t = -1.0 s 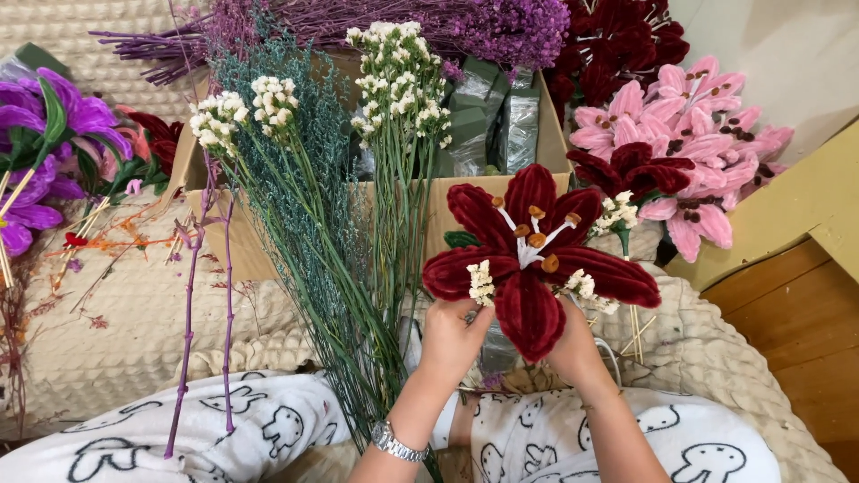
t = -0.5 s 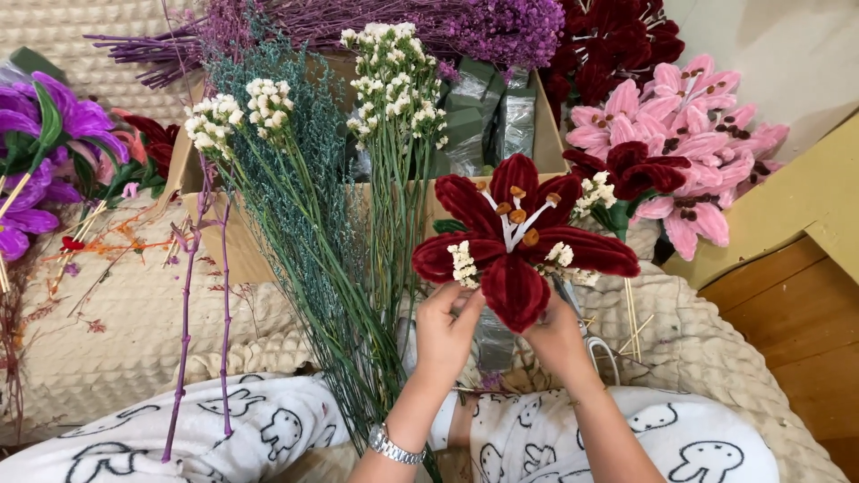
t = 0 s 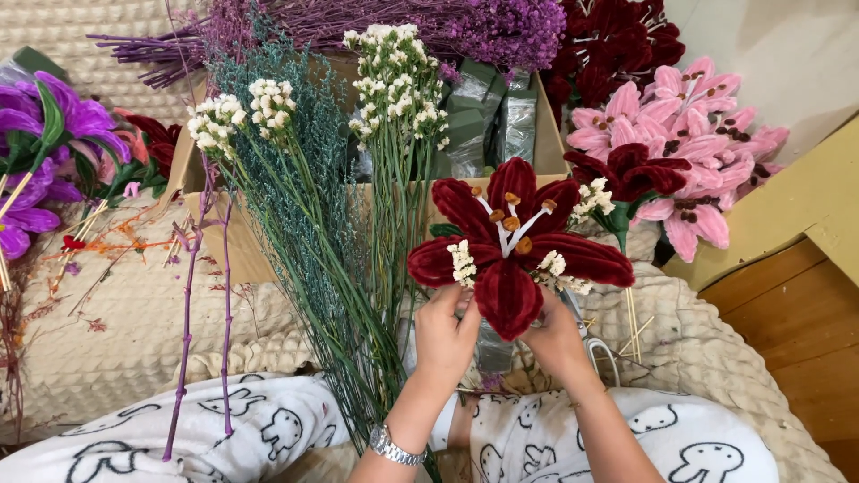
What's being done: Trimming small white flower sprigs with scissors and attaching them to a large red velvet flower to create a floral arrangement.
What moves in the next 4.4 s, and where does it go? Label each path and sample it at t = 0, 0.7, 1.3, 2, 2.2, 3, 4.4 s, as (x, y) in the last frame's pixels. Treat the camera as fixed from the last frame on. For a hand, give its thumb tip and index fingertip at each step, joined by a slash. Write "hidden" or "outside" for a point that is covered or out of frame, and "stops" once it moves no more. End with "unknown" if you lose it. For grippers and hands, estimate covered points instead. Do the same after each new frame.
red velvet lily with white sprigs in wrapped foam base: (509, 263) (491, 229) stops
short wooden stick: hidden (465, 389) (481, 383) (501, 375) (506, 373) (493, 343) hidden
left hand: (476, 292)/(475, 291) (476, 294)/(453, 259) (480, 391)/(483, 388) (469, 390)/(476, 393) (473, 386)/(488, 370) (477, 361)/(480, 346) (484, 317)/(495, 312)
right hand: (496, 321)/(507, 296) (534, 299)/(540, 279) (550, 359)/(548, 346) (562, 334)/(582, 324) (573, 329)/(585, 309) (562, 326)/(560, 318) (483, 388)/(482, 391)

